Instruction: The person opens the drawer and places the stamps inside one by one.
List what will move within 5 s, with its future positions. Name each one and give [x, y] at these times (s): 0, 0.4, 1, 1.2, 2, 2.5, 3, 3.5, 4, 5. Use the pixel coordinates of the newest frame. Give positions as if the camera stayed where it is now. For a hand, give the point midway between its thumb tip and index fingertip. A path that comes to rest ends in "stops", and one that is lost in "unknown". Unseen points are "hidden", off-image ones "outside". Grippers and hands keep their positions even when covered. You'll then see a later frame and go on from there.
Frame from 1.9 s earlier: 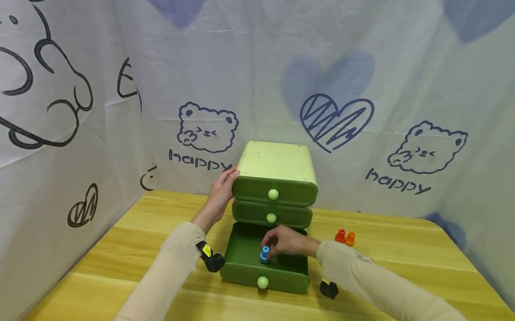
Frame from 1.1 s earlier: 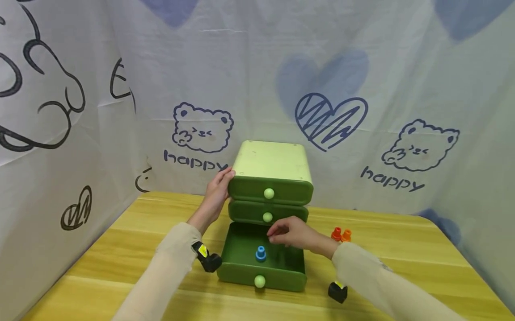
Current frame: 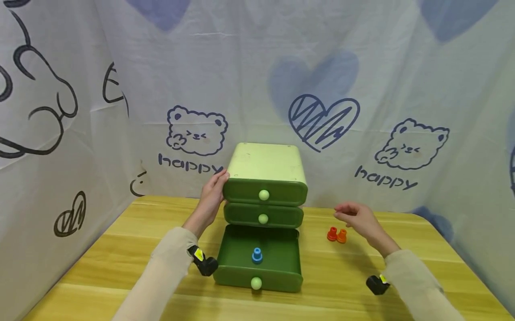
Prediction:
orange stamp: [342, 236] [342, 236] [342, 236] [342, 236] [342, 236] [344, 236] [351, 231] [346, 230] [331, 233] [314, 239]
right hand: [328, 210] [335, 218] [335, 227] [334, 228] [334, 231] [336, 232] [343, 226] [336, 225] [323, 228] [306, 232]

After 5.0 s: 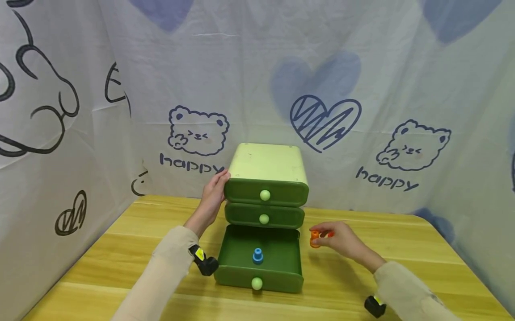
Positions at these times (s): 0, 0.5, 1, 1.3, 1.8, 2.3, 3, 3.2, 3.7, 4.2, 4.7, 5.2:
orange stamp: [315, 239] [306, 242] [291, 242] [287, 248] [277, 252] [272, 254] stops
right hand: [306, 232] [299, 236] [286, 235] [282, 242] [274, 246] [269, 249] [266, 250] [266, 246] [272, 238] [298, 233] [320, 223] [327, 221]

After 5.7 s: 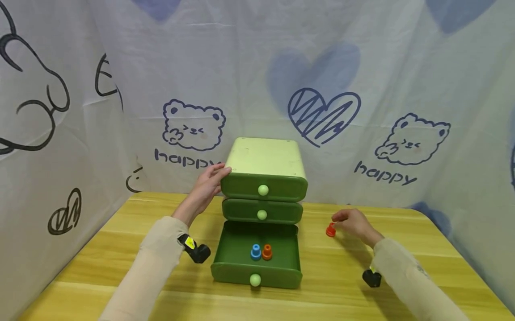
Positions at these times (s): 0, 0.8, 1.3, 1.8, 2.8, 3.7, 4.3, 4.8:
red stamp: [331, 230] [330, 230] [330, 230] [325, 237] [313, 244] [297, 242] [290, 245] [281, 249]
right hand: [327, 220] [325, 225] [324, 224] [319, 229] [306, 237] [292, 235] [286, 239] [278, 243]

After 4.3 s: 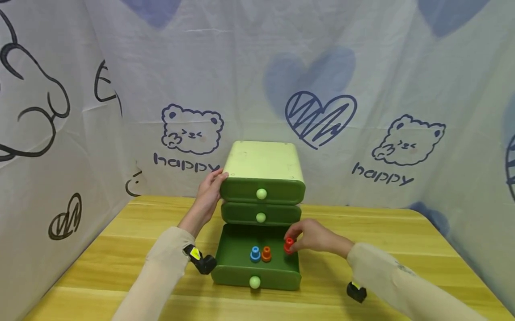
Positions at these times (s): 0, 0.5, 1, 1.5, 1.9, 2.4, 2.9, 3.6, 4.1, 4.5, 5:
blue stamp: [255, 255] [255, 255] [255, 255] [255, 255] [255, 255] [255, 255] [255, 255] [255, 255] [255, 255] [255, 249] [255, 239]
orange stamp: [266, 255] [266, 255] [266, 255] [266, 255] [266, 255] [266, 255] [266, 255] [266, 255] [266, 255] [265, 249] [265, 240]
red stamp: [289, 246] [280, 250] [278, 253] [274, 253] [274, 254] [275, 255] [275, 255] [275, 255] [275, 255] [276, 248] [275, 240]
green drawer with round knob: [257, 262] [257, 262] [257, 262] [257, 262] [257, 262] [257, 262] [257, 262] [257, 262] [257, 261] [259, 257] [258, 250]
right hand: [285, 241] [277, 245] [275, 247] [271, 248] [271, 247] [269, 238] [265, 253] [255, 283] [252, 285] [254, 275] [253, 262]

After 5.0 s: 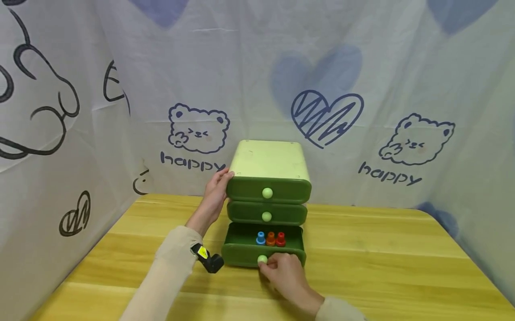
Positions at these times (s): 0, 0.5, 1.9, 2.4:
green drawer with round knob: [264, 249] [265, 242] [266, 235] [266, 234]
right hand: [259, 261] [261, 247] [265, 238] [287, 240]

